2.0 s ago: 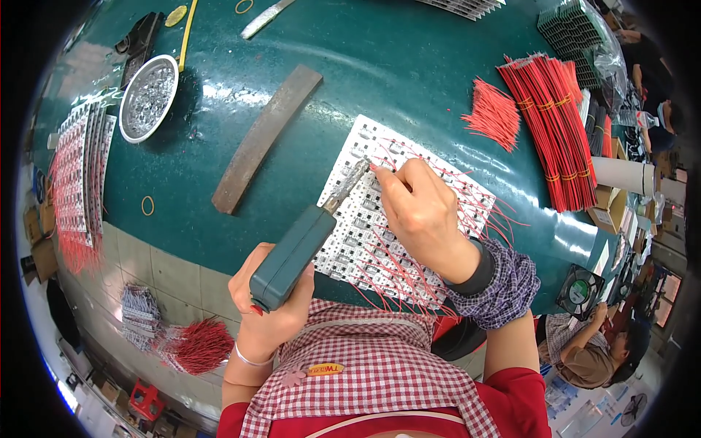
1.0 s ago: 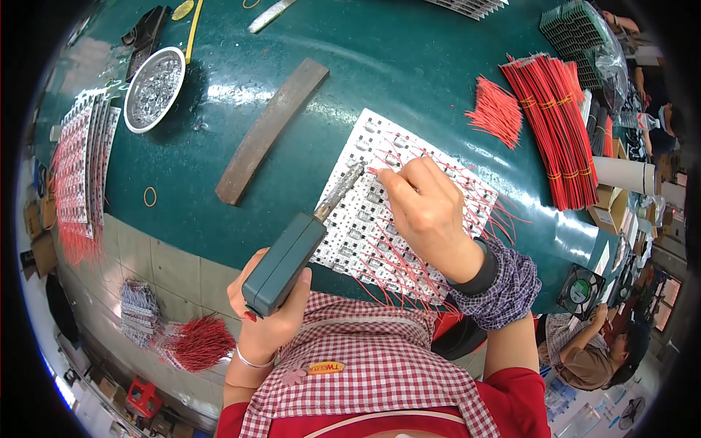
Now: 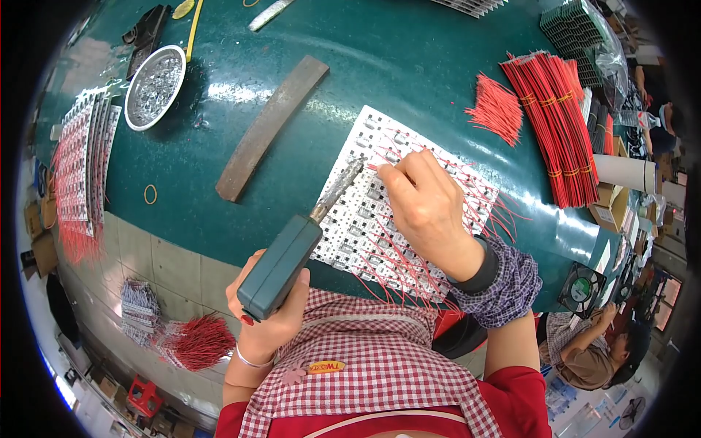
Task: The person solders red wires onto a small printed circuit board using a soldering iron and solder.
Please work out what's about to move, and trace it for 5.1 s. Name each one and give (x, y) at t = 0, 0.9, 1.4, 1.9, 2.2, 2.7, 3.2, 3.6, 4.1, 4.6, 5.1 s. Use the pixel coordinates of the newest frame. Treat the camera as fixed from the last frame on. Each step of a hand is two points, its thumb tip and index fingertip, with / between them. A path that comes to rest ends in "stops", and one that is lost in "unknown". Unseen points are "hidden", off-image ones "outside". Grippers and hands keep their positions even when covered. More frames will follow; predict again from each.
green soldering gun: (288, 252) (298, 250) (280, 269) (285, 265) (291, 263) (159, 290) (82, 343) (192, 253) (236, 259) (244, 262) (258, 261)
small bunch of short red wires: (373, 168) (371, 175) (372, 175) (368, 185) (368, 184) (370, 185) hidden hidden hidden hidden (370, 191)
left hand: (300, 274)/(293, 259) (301, 274)/(296, 266) (291, 285)/(281, 265) (296, 287)/(286, 269) (298, 285)/(290, 275) (218, 298)/(197, 284) (77, 315)/(58, 292) (220, 283)/(192, 244) (264, 285)/(238, 251) (273, 290)/(247, 255) (279, 287)/(258, 256)
right hand: (395, 192)/(386, 174) (385, 190)/(378, 181) (386, 189)/(379, 182) (388, 209)/(379, 189) (388, 197)/(377, 187) (388, 200)/(378, 189) (429, 172)/(427, 166) (490, 106)/(495, 99) (506, 100)/(506, 93) (460, 125)/(461, 121) (385, 204)/(380, 195)

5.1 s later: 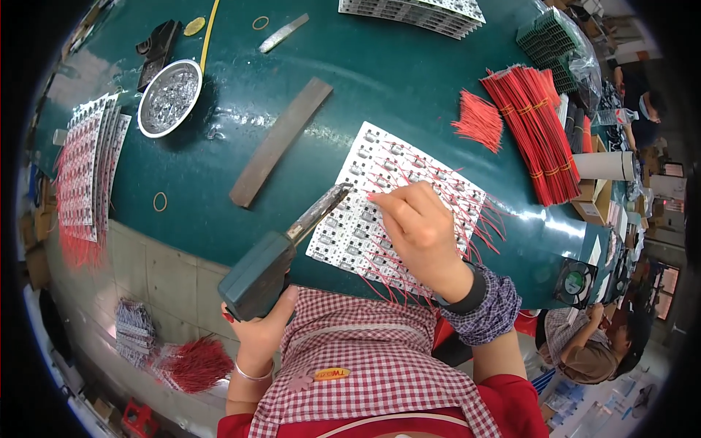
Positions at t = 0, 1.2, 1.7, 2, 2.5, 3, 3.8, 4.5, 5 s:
green soldering gun: (267, 266) (297, 267) (291, 271) (298, 269) (286, 275) (285, 280) (293, 283) (282, 289) (289, 287)
small bunch of short red wires: (371, 196) (362, 201) (361, 201) (362, 202) (362, 201) (361, 209) (358, 210) (357, 216) (355, 215)
left hand: (288, 291)/(267, 262) (301, 288)/(295, 282) (299, 291)/(293, 278) (302, 289)/(296, 280) (297, 290)/(291, 281) (295, 299)/(289, 284) (298, 299)/(292, 291) (294, 305)/(288, 291) (295, 305)/(289, 291)
right hand: (385, 208)/(381, 198) (372, 213)/(369, 203) (377, 220)/(371, 203) (375, 219)/(371, 205) (377, 221)/(370, 202) (380, 220)/(370, 208) (377, 224)/(365, 208) (374, 228)/(366, 217) (369, 230)/(363, 221)

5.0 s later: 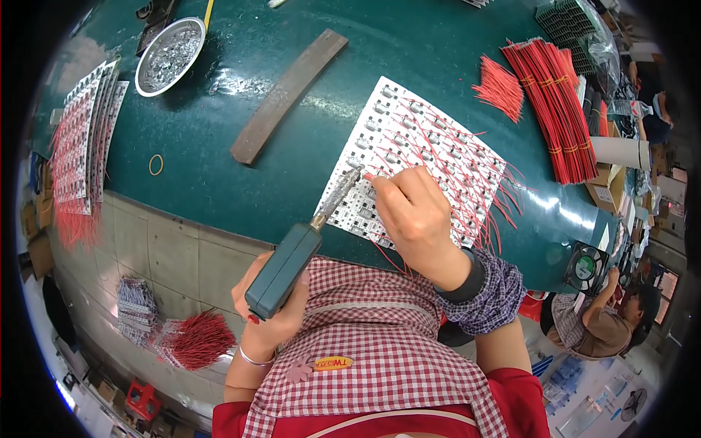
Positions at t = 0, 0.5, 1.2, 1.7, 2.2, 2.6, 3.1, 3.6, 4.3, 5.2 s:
green soldering gun: (294, 255) (300, 255) (290, 257) (292, 257) (299, 252) (285, 258) (280, 261) (289, 265) (289, 272) (286, 274)
small bunch of short red wires: (369, 176) (369, 176) (369, 177) (368, 177) (369, 177) (369, 177) (383, 196) (368, 187) (364, 187) (363, 196)
left hand: (300, 276)/(294, 260) (303, 274)/(296, 265) (299, 279)/(293, 265) (299, 276)/(293, 263) (302, 271)/(298, 263) (300, 275)/(294, 263) (295, 278)/(287, 262) (299, 284)/(292, 271) (297, 286)/(293, 278) (296, 291)/(288, 279)
right hand: (384, 194)/(378, 182) (383, 198)/(378, 180) (381, 191)/(377, 183) (384, 193)/(374, 180) (385, 193)/(372, 179) (385, 192)/(373, 178) (400, 211)/(394, 198) (384, 198)/(374, 190) (388, 203)/(375, 189) (376, 207)/(368, 197)

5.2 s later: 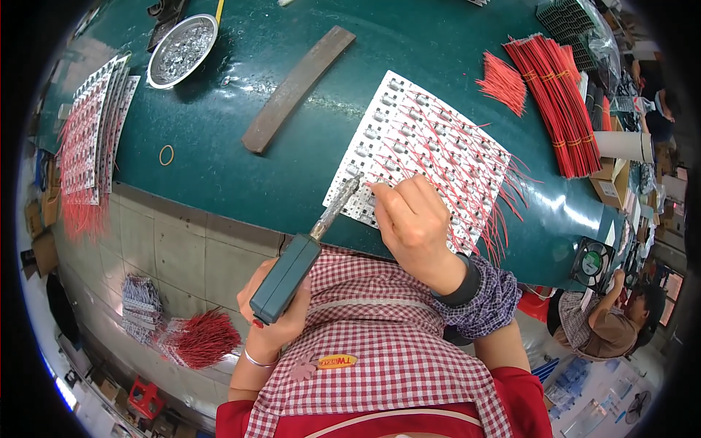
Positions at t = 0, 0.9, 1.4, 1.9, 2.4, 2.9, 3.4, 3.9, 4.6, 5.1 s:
green soldering gun: (294, 264) (299, 261) (301, 261) (291, 267) (287, 267) (290, 274) (294, 273) (289, 275) (290, 278) (295, 277)
small bunch of short red wires: (371, 186) (371, 184) (370, 184) (370, 185) (380, 199) (367, 195) (366, 193) (366, 193) (365, 201) (364, 202)
left hand: (303, 282)/(295, 269) (306, 280)/(300, 267) (303, 282)/(299, 272) (299, 285)/(294, 273) (298, 284)/(291, 271) (299, 289)/(291, 278) (300, 287)/(293, 279) (298, 291)/(293, 282) stops
right hand: (384, 197)/(376, 186) (381, 197)/(379, 189) (383, 196)/(376, 187) (382, 196)/(376, 189) (394, 209)/(391, 199) (381, 204)/(377, 196) (384, 203)/(374, 194) (388, 208)/(375, 195) (374, 213)/(372, 203) (371, 214)/(369, 203)

